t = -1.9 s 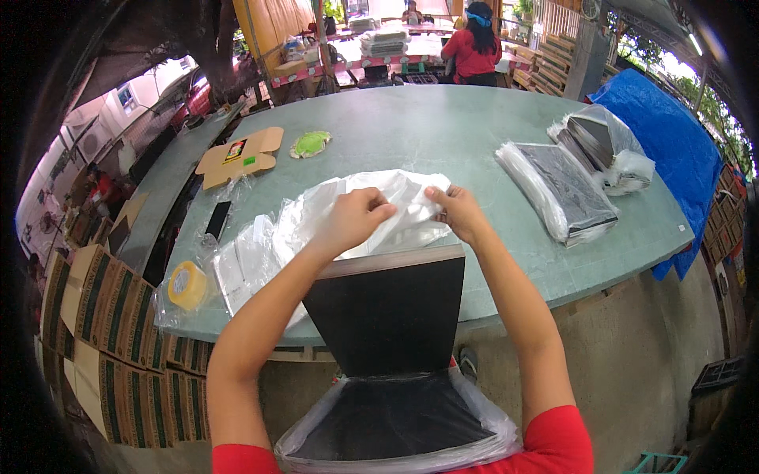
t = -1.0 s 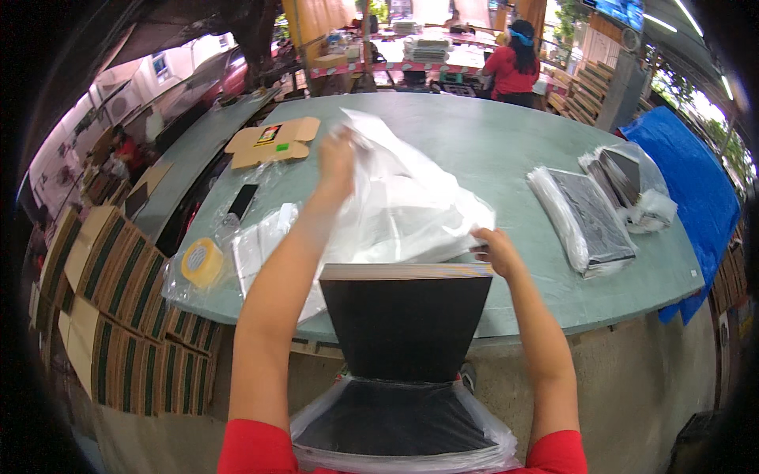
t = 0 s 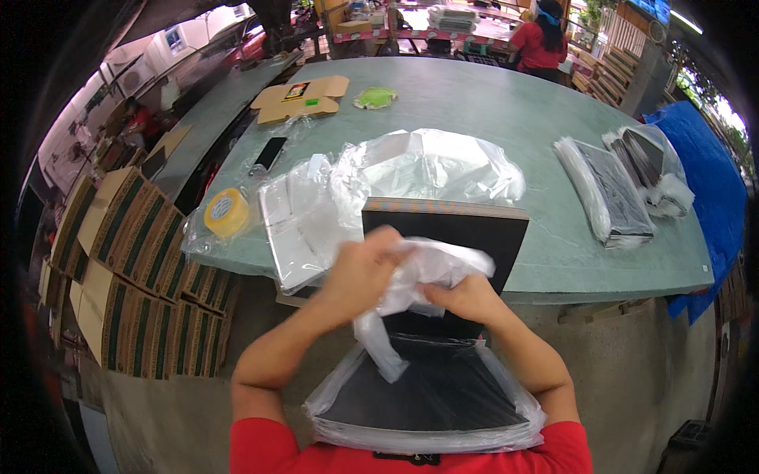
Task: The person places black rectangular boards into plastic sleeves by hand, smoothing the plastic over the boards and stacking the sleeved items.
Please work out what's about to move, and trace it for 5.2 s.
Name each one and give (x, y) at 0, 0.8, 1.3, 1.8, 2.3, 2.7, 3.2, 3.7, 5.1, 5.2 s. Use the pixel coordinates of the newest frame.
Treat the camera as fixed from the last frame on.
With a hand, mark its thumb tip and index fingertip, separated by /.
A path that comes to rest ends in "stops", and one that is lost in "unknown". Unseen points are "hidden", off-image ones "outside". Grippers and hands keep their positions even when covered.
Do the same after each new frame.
bunch of clear plastic sleeves: (409, 284) (422, 274) (411, 265) (401, 315) (310, 329) (269, 313) (377, 334) (360, 340) (312, 341) (322, 362)
black and white board: (444, 255) (444, 255) (444, 255) (444, 255) (444, 255) (444, 255) (444, 255) (444, 255) (428, 323) (431, 343)
clear plastic sleeve: hidden hidden hidden (480, 281) (429, 289) (411, 297) (459, 283) (478, 326) (428, 327) (431, 345)
left hand: (402, 251)/(393, 259) (397, 250)/(396, 238) (436, 289)/(442, 255) (320, 315)/(328, 307) (423, 309)/(417, 306) (368, 283)/(354, 264) (439, 283)/(445, 275) (405, 312)/(411, 317) (330, 312)/(344, 298) (345, 328)/(358, 328)
right hand: (430, 289)/(431, 245) (452, 292)/(451, 297) (443, 284)/(448, 283) (516, 264)/(511, 262) (445, 271)/(447, 292) (462, 282)/(463, 290) (484, 258)/(476, 235) (510, 356)/(491, 360) (530, 334)/(521, 320) (500, 342)/(494, 341)

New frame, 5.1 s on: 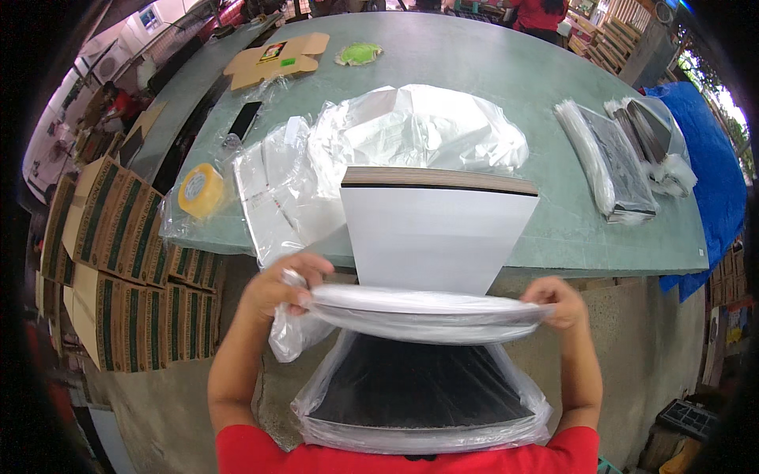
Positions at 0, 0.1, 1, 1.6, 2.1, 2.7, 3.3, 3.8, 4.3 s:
bunch of clear plastic sleeves: (294, 332) (310, 347) (325, 314) (311, 313) (417, 271) (397, 275) (340, 313) (377, 312) (395, 294)
black and white board: (421, 310) (424, 322) (426, 343) (419, 386) (427, 381) stops
clear plastic sleeve: (421, 315) (424, 324) (427, 345) (419, 386) (427, 381) stops
clear plastic sleeve: hidden hidden hidden hidden hidden hidden (455, 288) (446, 295) (432, 316)
left hand: (311, 298)/(327, 280) (331, 308)/(346, 306) (369, 307)/(365, 297) (399, 314)/(394, 309) (395, 235)/(389, 222) (445, 293)/(446, 259) (283, 297)/(277, 293) (381, 276)/(374, 276) (416, 286)/(404, 280)
right hand: (532, 318)/(523, 301) (498, 318)/(491, 316) (481, 311)/(481, 309) (430, 346)/(421, 334) (447, 330)/(440, 284) (455, 278)/(456, 289) (528, 272)/(519, 268) (495, 273)/(481, 281) (455, 282)/(448, 295)

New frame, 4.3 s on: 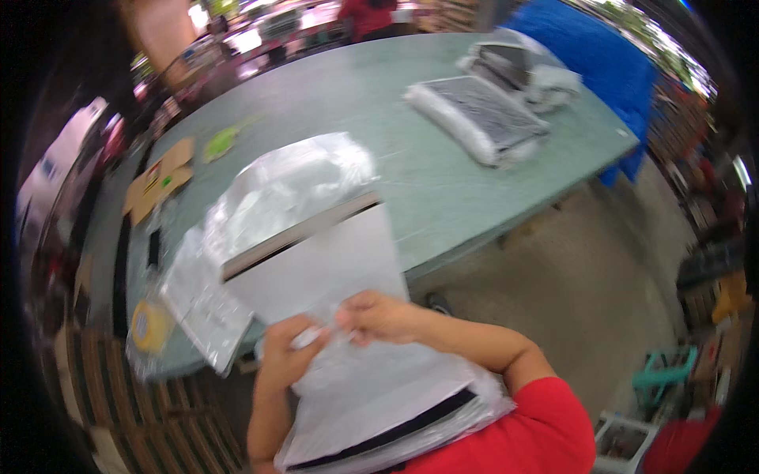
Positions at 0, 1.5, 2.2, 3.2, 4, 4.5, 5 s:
bunch of clear plastic sleeves: (306, 350) hidden hidden hidden (289, 382) (312, 312) (338, 344)
black and white board: (326, 270) (326, 270) (326, 270) (343, 334) (391, 412) (378, 398) (378, 398)
clear plastic sleeve: (342, 353) (344, 341) (320, 322) (340, 327) (383, 410) (384, 395) (384, 395)
left hand: (318, 335)/(308, 334) (289, 375)/(290, 367) (261, 369)/(253, 349) (241, 346)/(244, 335) (355, 396)/(357, 388) (280, 306)/(278, 269) (313, 326)/(292, 296)
right hand: (337, 318)/(341, 330) (367, 344)/(361, 327) (342, 289)/(336, 279) (402, 290)/(380, 279) (406, 365)/(397, 361) (329, 327)/(318, 315) (376, 328)/(370, 321)

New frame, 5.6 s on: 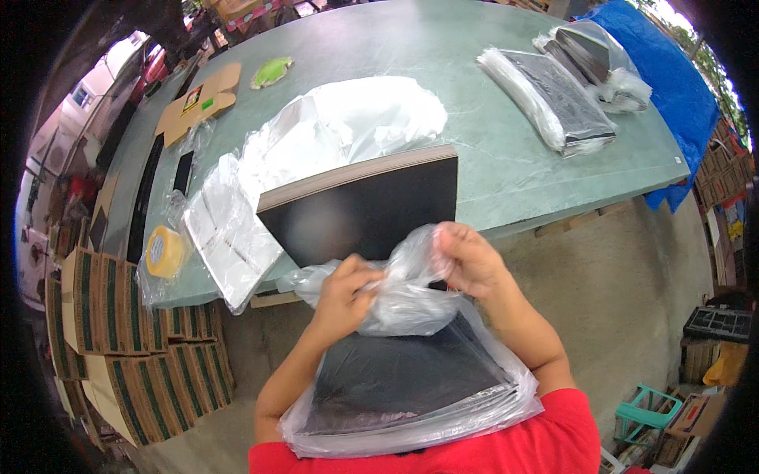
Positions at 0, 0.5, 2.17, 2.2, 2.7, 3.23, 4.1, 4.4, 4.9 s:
bunch of clear plastic sleeves: (385, 296) (316, 326) (410, 306) (410, 306) (350, 313) (287, 320) (308, 308) (312, 318) (299, 353)
black and white board: (368, 219) (368, 219) (368, 219) (368, 219) (368, 219) (364, 249) (385, 339) (403, 371) (391, 307)
clear plastic sleeve: (415, 261) (394, 290) (377, 291) (371, 278) (345, 283) (357, 240) (385, 339) (403, 371) (392, 307)
left hand: (366, 293)/(373, 277) (277, 295)/(276, 285) (294, 287)/(300, 276) (291, 293)/(297, 283) (299, 327)/(294, 313) (246, 265)/(253, 218) (323, 336)/(327, 331) (324, 347)/(325, 343) (311, 314)/(310, 308)
right hand: (447, 237)/(439, 245) (442, 254)/(438, 262) (395, 247)/(376, 287) (387, 274)/(371, 296) (439, 252)/(434, 241) (474, 200)/(439, 160) (467, 280)/(456, 290) (459, 304)/(464, 311) (472, 255)/(465, 260)

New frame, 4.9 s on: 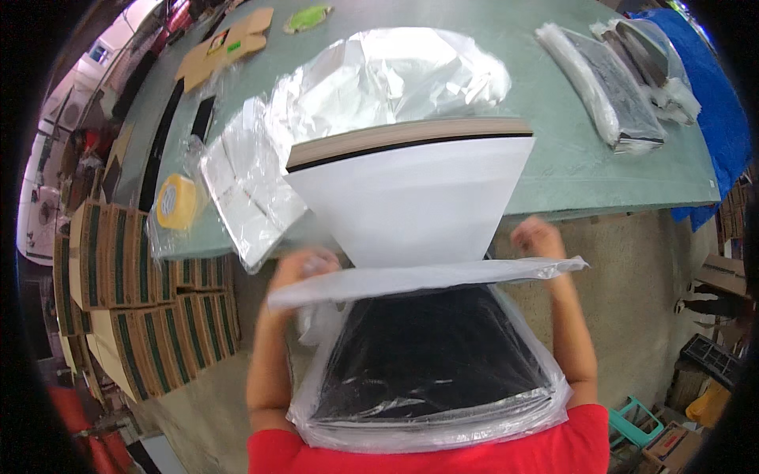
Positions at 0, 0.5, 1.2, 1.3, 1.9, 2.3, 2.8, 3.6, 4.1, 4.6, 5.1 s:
bunch of clear plastic sleeves: (318, 318) (300, 283) (397, 271) (402, 256) (334, 311) (361, 301) (293, 275) (291, 248) (314, 272) (288, 272) (268, 336)
black and white board: (425, 278) (427, 353) (427, 359) (427, 359) (427, 359) (427, 359) (427, 359) (427, 359) (427, 359) (427, 359) hidden
black and white board: (417, 204) (417, 204) (417, 204) (417, 204) (417, 204) (417, 204) (417, 204) (417, 204) (420, 206) (418, 294) (400, 337)
clear plastic sleeve: (425, 278) (426, 353) (427, 359) (427, 359) (427, 359) (427, 359) (427, 359) (427, 359) (427, 359) (427, 359) hidden
clear plastic sleeve: hidden hidden hidden (465, 269) (457, 279) (421, 273) (423, 298) (430, 283) (419, 190) (419, 300) (421, 378)
left hand: (337, 276)/(336, 269) (398, 276)/(394, 272) (367, 226)/(369, 210) (367, 227)/(370, 212) (290, 305)/(310, 279) (368, 271)/(366, 271) (434, 302)/(431, 273) (342, 295)/(340, 290) (269, 213)/(271, 179) (318, 290)/(334, 279) (328, 420)/(330, 399)
right hand: (516, 238)/(507, 240) (437, 311)/(433, 297) (481, 299)/(469, 258) (481, 276)/(477, 249) (482, 252)/(477, 263) (468, 244)/(463, 262) (471, 263)/(458, 235) (516, 297)/(508, 285) (543, 169)/(531, 134) (507, 275)/(493, 266) (515, 315)/(514, 309)

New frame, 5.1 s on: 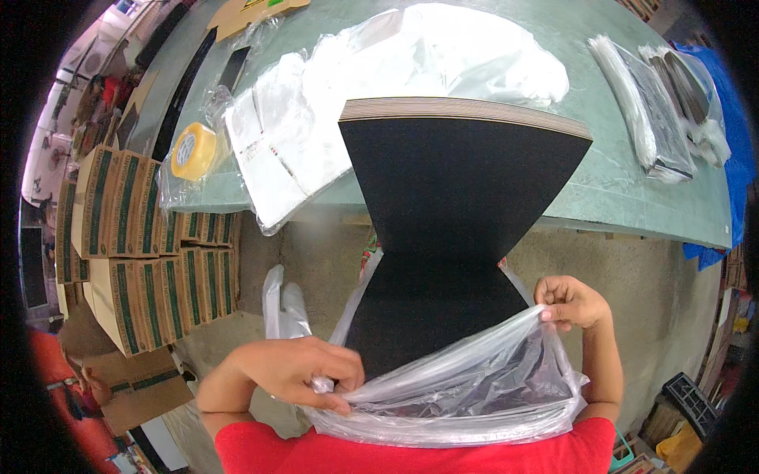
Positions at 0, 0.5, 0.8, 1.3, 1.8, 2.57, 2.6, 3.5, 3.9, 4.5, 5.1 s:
bunch of clear plastic sleeves: (285, 308) (316, 294) (316, 292) (459, 215) (432, 273) (338, 279) (336, 282) (330, 280) (338, 265) (299, 262) hidden
clear plastic sleeve: (463, 373) (441, 328) (440, 323) (434, 339) stops
clear plastic sleeve: hidden hidden hidden hidden (468, 279) (423, 208) (423, 213) (414, 237) (433, 251) (380, 247) (530, 309)
left hand: (341, 404)/(344, 382) (387, 249)/(384, 243) (401, 385)/(408, 380) (446, 209)/(479, 171) (430, 242)/(421, 230) (335, 247)/(322, 232) (335, 243)/(322, 229) (310, 232)/(311, 233) (346, 213)/(344, 220) (488, 301)/(470, 267) (452, 305)/(452, 304)
right hand: (536, 316)/(535, 310) (507, 255)/(509, 256) (528, 369)/(483, 355) (448, 238)/(438, 225) (482, 235)/(483, 203) (478, 236)/(470, 237) (478, 238)/(471, 239) (480, 236)/(470, 238) (496, 251)/(487, 261) (510, 269)/(513, 261) (596, 347)/(545, 352)

